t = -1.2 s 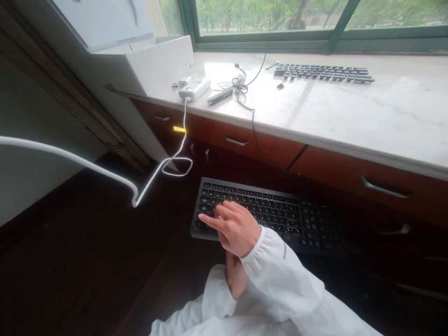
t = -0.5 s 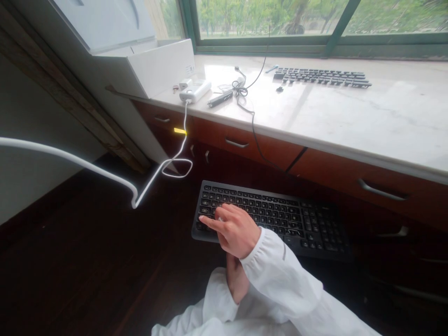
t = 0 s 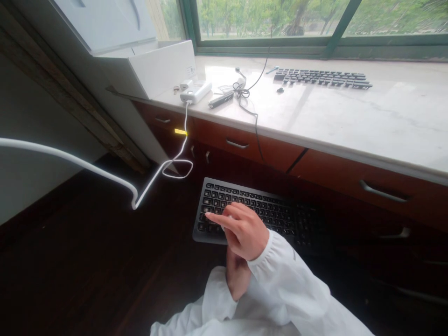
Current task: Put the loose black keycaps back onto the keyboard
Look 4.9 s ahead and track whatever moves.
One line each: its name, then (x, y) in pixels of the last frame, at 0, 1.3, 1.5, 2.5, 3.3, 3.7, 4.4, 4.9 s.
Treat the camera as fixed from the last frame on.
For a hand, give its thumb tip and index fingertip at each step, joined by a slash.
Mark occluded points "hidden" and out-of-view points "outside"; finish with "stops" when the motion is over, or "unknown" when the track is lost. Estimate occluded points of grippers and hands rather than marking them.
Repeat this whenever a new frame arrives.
black keyboard: hidden (250, 212) (246, 212) (247, 215) (249, 213) (251, 213) (259, 213) (267, 214)
crumpled white wipe: hidden (325, 227) (318, 220) (306, 218) (311, 240) (333, 248) (378, 264) (381, 280)
right hand: (227, 224)/(208, 216) (325, 217)/(317, 217) (299, 211)/(311, 213) (289, 216)/(302, 214) (295, 224)/(291, 221) (284, 233)/(276, 223) (366, 239)/(361, 238) (369, 251)/(361, 251)

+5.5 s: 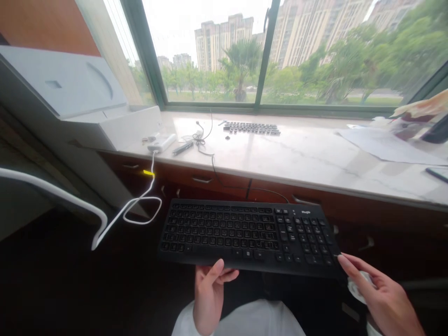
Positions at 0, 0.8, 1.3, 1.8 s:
black keyboard: (249, 235) (280, 164) (279, 154) (277, 152)
crumpled white wipe: (360, 287) (384, 198) (367, 183) (360, 183)
left hand: (222, 257)/(215, 250) (257, 173)/(250, 175) (261, 158)/(263, 166) (268, 170)/(276, 176)
right hand: (339, 256)/(337, 256) (366, 179)/(361, 187) (348, 166)/(349, 177) (345, 167)/(352, 173)

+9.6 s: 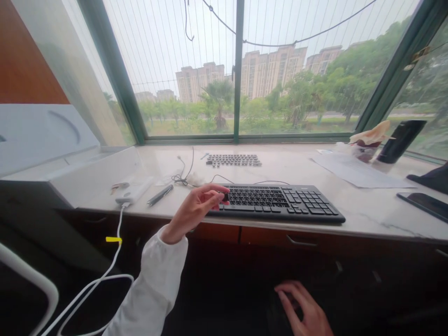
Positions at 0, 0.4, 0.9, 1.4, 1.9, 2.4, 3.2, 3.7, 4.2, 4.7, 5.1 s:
black keycap: (226, 195) (236, 233) (227, 243) (211, 228) (201, 207) stops
left hand: (224, 196)/(228, 193) (231, 235)/(232, 229) (225, 252)/(225, 238) (207, 230)/(209, 225) (201, 205)/(203, 204) stops
right hand: (278, 288)/(274, 287) (242, 246)/(240, 228) (233, 248)/(229, 239) (222, 236)/(220, 226) (226, 224)/(222, 224) (221, 219)/(217, 220) (208, 209)/(200, 204) (208, 210)/(199, 205) (207, 209)/(199, 207) (207, 208)/(203, 205) (207, 207)/(203, 206)

